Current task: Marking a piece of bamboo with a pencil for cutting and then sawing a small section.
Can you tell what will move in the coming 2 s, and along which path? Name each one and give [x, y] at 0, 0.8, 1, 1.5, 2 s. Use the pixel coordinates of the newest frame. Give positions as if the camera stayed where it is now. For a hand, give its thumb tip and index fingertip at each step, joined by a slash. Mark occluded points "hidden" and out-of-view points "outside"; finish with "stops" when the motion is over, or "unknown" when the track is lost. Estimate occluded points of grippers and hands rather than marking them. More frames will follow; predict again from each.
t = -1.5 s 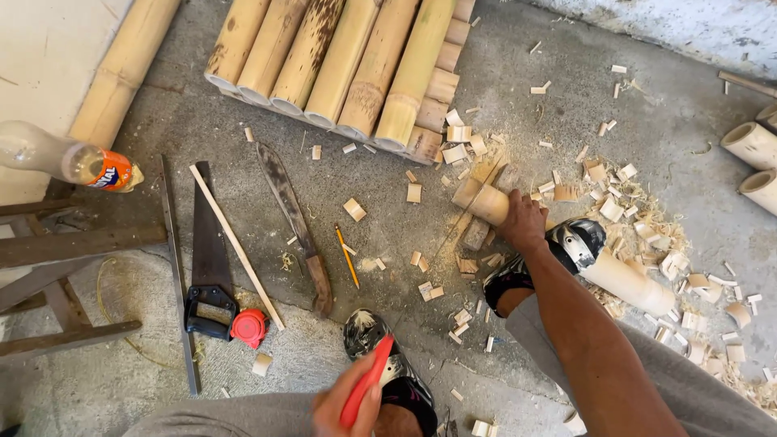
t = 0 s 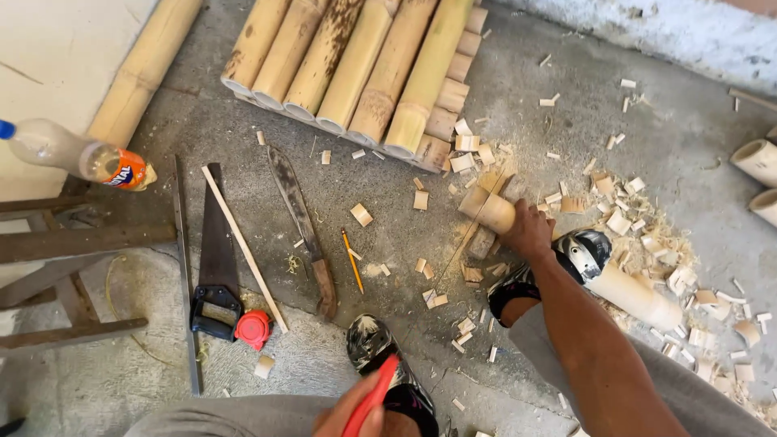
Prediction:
red-handled hand saw: [388, 367] [424, 316] [386, 372] [427, 303] [434, 305]
left hand: [376, 398]/[371, 372] [417, 349]/[410, 324] [378, 403]/[373, 378] [424, 334]/[416, 308] [429, 340]/[422, 316]

